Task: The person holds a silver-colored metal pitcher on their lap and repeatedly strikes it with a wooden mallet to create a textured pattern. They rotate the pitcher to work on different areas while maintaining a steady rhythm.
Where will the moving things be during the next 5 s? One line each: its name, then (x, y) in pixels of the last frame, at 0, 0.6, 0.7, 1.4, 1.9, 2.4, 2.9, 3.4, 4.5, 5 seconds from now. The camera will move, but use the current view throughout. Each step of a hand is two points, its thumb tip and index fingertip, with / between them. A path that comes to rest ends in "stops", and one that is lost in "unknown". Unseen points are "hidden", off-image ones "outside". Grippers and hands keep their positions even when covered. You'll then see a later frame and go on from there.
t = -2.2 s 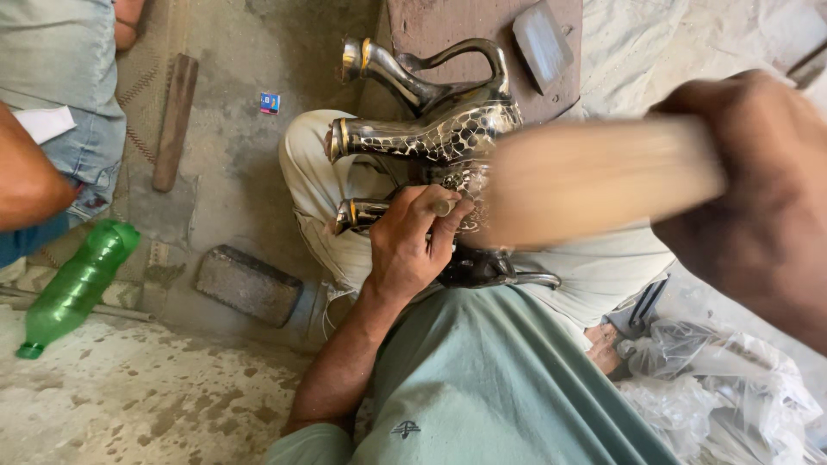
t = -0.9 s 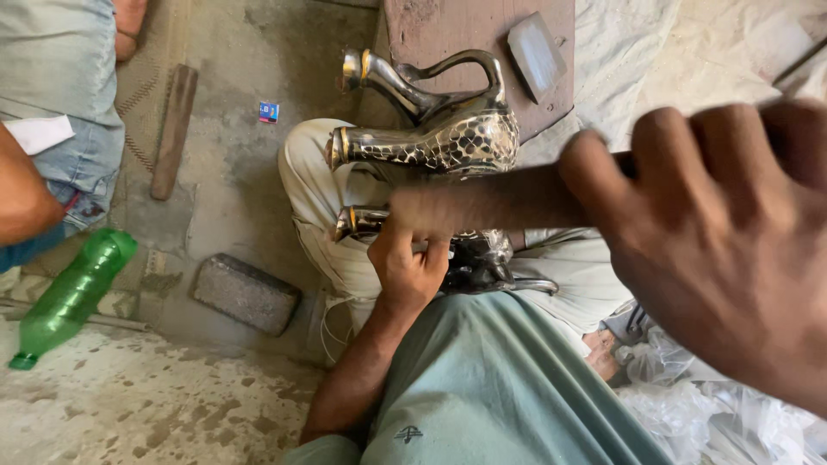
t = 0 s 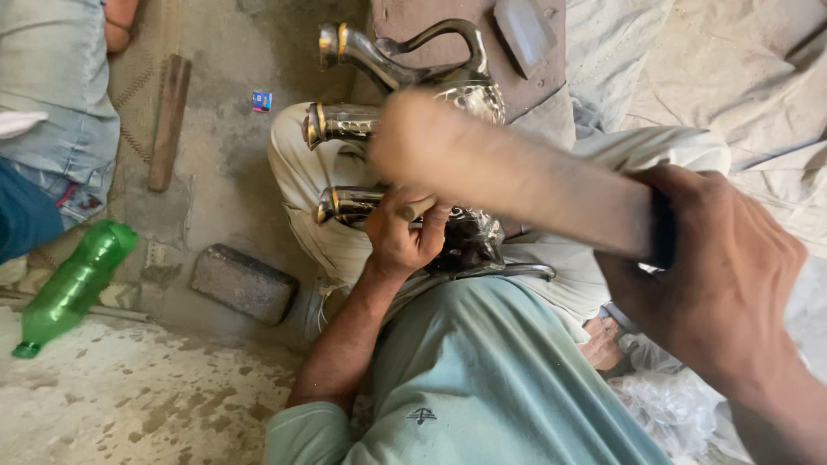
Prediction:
wooden mallet stick: (549, 187) (420, 293) (484, 224) (484, 219) (490, 198) (504, 196) (493, 224) (435, 292) (507, 228) (615, 269)
small wooden-handled chisel: (416, 208) (407, 211) hidden hidden hidden hidden hidden (403, 232) (477, 200) (479, 205)
patterned metal animal-shaped pitcher: (463, 110) (445, 142) (446, 141) (447, 141) (448, 139) (452, 142) (451, 144) (447, 141) (427, 136) (431, 135)
left hand: (447, 197)/(432, 193) (447, 207)/(434, 189) (450, 205)/(437, 189) (453, 207)/(451, 190) (447, 209)/(442, 191) (451, 207)/(445, 190) (453, 212)/(445, 194) (454, 221)/(446, 204) (458, 217)/(477, 186) (455, 216)/(474, 195)
right hand: (610, 235)/(660, 176) (540, 198)/(549, 167) (539, 189)/(553, 160) (540, 185)/(539, 141) (553, 173)/(544, 137) (557, 167)/(535, 147) (526, 181)/(535, 154) (506, 211)/(477, 180) (520, 275)/(539, 222) (564, 285)/(603, 252)

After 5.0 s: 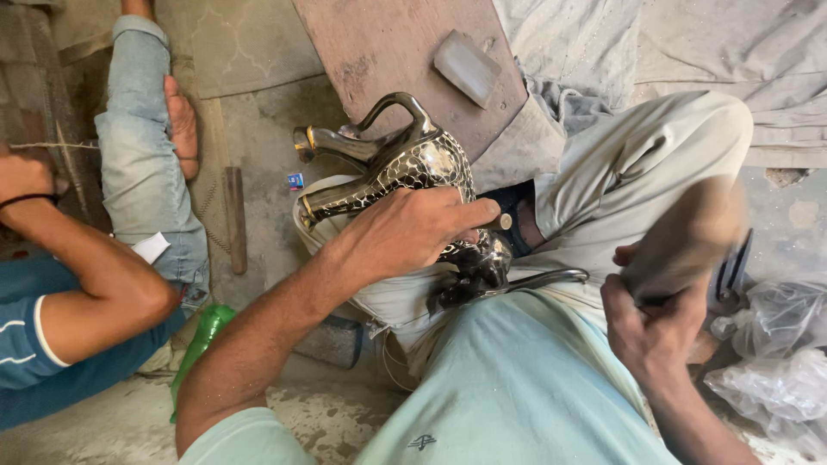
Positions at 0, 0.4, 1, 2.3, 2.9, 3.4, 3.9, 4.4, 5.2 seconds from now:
wooden mallet stick: (675, 248) (672, 253) (586, 252) (624, 225) (614, 225) (647, 202) (590, 145) (585, 121) (582, 156)
small wooden-handled chisel: (496, 222) (498, 224) (497, 224) (510, 200) (493, 209) (387, 191) (448, 207) (456, 204) (454, 216)
patterned metal animal-shaped pitcher: (433, 172) (433, 172) (431, 171) (435, 161) (433, 171) (440, 193) (453, 176) (445, 173) (444, 179)
left hand: (477, 238)/(488, 214) (476, 237)/(490, 214) (470, 230)/(496, 213) (495, 222)/(509, 187) (481, 227)/(490, 197) (415, 206)/(394, 181) (467, 217)/(450, 195) (471, 213)/(455, 195) (466, 223)/(454, 205)
right hand: (622, 276)/(654, 233) (599, 279)/(634, 239) (593, 282)/(614, 241) (616, 269)/(638, 223) (639, 251)/(658, 201) (664, 257)/(674, 206) (634, 168)/(625, 124) (669, 118)/(621, 74) (635, 159)/(617, 95)

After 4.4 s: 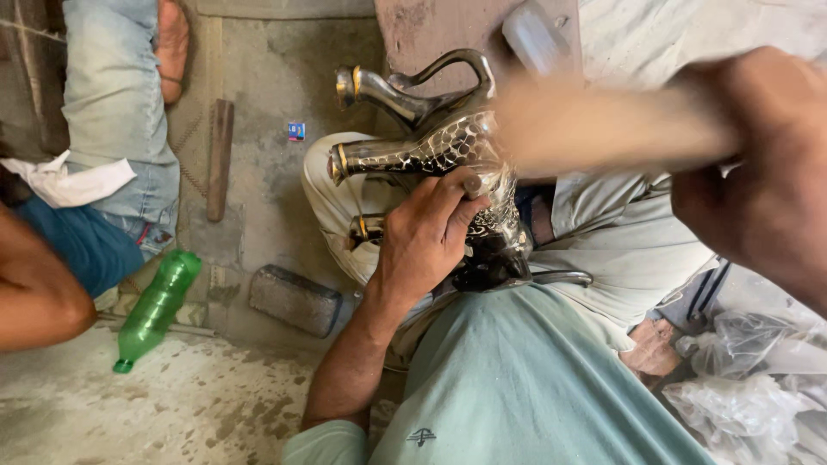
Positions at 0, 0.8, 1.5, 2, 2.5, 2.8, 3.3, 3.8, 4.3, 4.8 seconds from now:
wooden mallet stick: (627, 127) (619, 161) (683, 161) (680, 157) (622, 186) (642, 178) (730, 118) (608, 131) (618, 98) (651, 88)
small wooden-handled chisel: (472, 187) (467, 199) (472, 205) (475, 204) (485, 196) (492, 191) (485, 179) (479, 165) stops
patterned metal animal-shaped pitcher: (468, 152) (465, 159) (474, 161) (474, 160) (468, 152) (478, 155) (483, 150) (493, 164) (494, 156) (488, 150)
left hand: (485, 199)/(473, 177) (477, 208)/(469, 187) (480, 214)/(479, 187) (475, 214)/(480, 184) (487, 211)/(486, 176) (491, 206)/(492, 173) (493, 199)/(484, 170) (493, 188)/(482, 154) (493, 187)/(478, 159) (494, 190)/(476, 165)
right hand: (708, 140)/(679, 86) (669, 174)/(674, 106) (689, 195)/(682, 115) (670, 196)/(710, 132) (696, 217)/(690, 145) (704, 200)/(700, 135) (740, 162)/(709, 98) (697, 150)/(654, 85) (727, 126)/(699, 47) (717, 140)/(707, 50)

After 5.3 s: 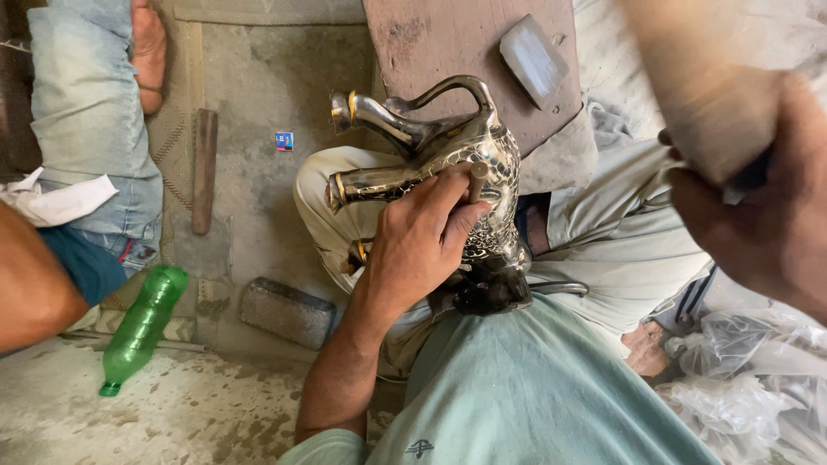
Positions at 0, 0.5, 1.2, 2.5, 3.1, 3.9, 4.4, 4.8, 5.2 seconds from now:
wooden mallet stick: (704, 84) (606, 163) (604, 166) (550, 135) (637, 161) (744, 188) (814, 41) (562, 83) (591, 109)
small wooden-handled chisel: (477, 180) (473, 188) hidden hidden hidden (422, 184) (489, 160) (483, 168) (465, 186)
patterned metal animal-shaped pitcher: (481, 158) (489, 198) (490, 208) (498, 226) (477, 162) (478, 184) (502, 165) (507, 160) (527, 199)
left hand: (487, 205)/(474, 178) (485, 210)/(472, 185) (488, 213)/(474, 191) (487, 205)/(472, 200) (501, 206)/(513, 176) (455, 199)/(437, 174) (504, 190)/(488, 165) (512, 185)/(491, 173) (519, 189)/(499, 179)
right hand: (694, 167)/(692, 86) (697, 183)/(711, 103) (696, 164)/(681, 105) (695, 116)/(626, 56) (714, 173)/(723, 125) (687, 246)/(722, 221) (733, 133)/(767, 99) (707, 57)/(664, 6) (755, 64)/(668, 31)

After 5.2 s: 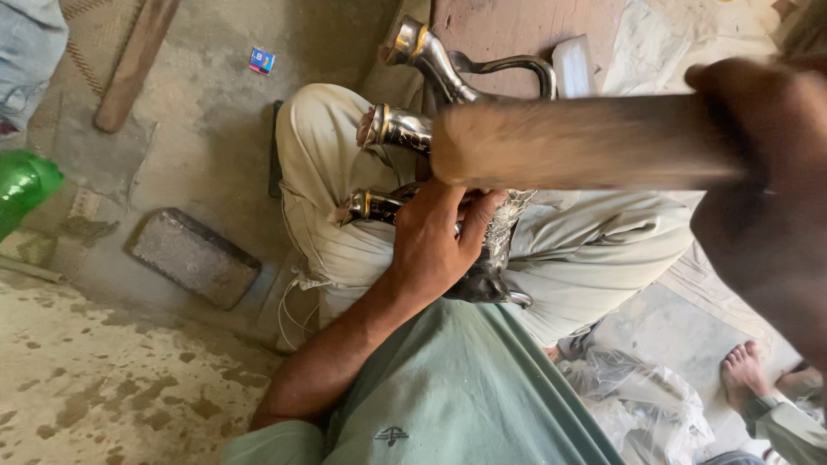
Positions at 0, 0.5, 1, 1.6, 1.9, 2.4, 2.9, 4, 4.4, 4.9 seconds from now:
wooden mallet stick: (601, 142) (643, 169) (593, 140) (565, 210) (547, 246) (550, 256) (560, 261) (554, 254) (557, 230) (610, 138)
small wooden-handled chisel: (453, 177) (426, 192) (438, 222) (447, 209) (451, 203) (454, 209) (456, 213) (458, 210) (457, 205) (454, 199)
patterned metal animal-shaped pitcher: (507, 207) (482, 179) (482, 166) (482, 149) (485, 152) (488, 155) (491, 158) (491, 156) (496, 155) (504, 167)
left hand: (502, 195)/(486, 181) (453, 204)/(439, 179) (474, 206)/(447, 199) (469, 200)/(459, 187) (473, 199)/(461, 192) (485, 197)/(479, 202) (490, 208)/(475, 198) (480, 210)/(474, 200) (482, 212)/(475, 198) (483, 201)/(465, 193)
right hand: (734, 150)/(691, 98) (734, 205)/(728, 142) (679, 151)/(672, 120) (659, 196)/(630, 148) (658, 204)/(640, 159) (664, 217)/(646, 171) (681, 212)/(661, 168) (660, 235)/(639, 170) (689, 248)/(654, 185) (701, 154)/(687, 121)

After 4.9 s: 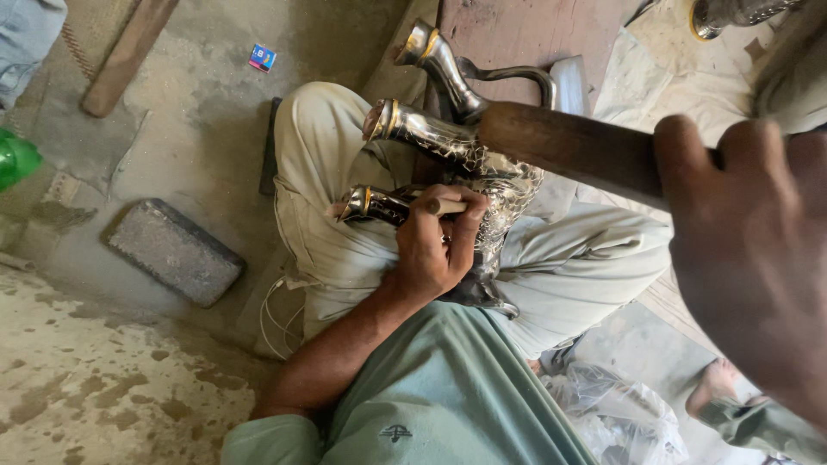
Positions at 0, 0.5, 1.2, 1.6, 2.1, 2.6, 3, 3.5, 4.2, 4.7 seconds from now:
wooden mallet stick: (601, 155) (526, 199) (524, 188) (466, 211) (528, 203) (503, 242) (513, 280) (565, 273) (515, 254) (519, 253)
small wooden-handled chisel: (447, 207) hidden hidden hidden hidden hidden (377, 212) (322, 199) (409, 185) (415, 209)
patterned metal animal-shaped pitcher: (498, 178) (509, 146) (511, 144) (513, 139) (509, 156) (489, 173) (475, 178) (438, 185) (424, 157) (410, 154)
left hand: (476, 211)/(458, 201) (484, 216)/(469, 208) (482, 222)/(464, 200) (474, 226)/(467, 222) (486, 231)/(468, 225) (463, 228)/(462, 216) (410, 225)/(395, 212) (358, 213)/(333, 190) (422, 206)/(425, 177) (406, 220)/(432, 193)
right hand: (686, 174)/(673, 143) (621, 192)/(602, 145) (616, 165)/(592, 134) (620, 193)/(588, 149) (631, 195)/(591, 150) (617, 253)/(575, 187) (622, 276)/(655, 214) (533, 294)/(544, 290) (489, 293)/(516, 280) (528, 291)/(562, 245)

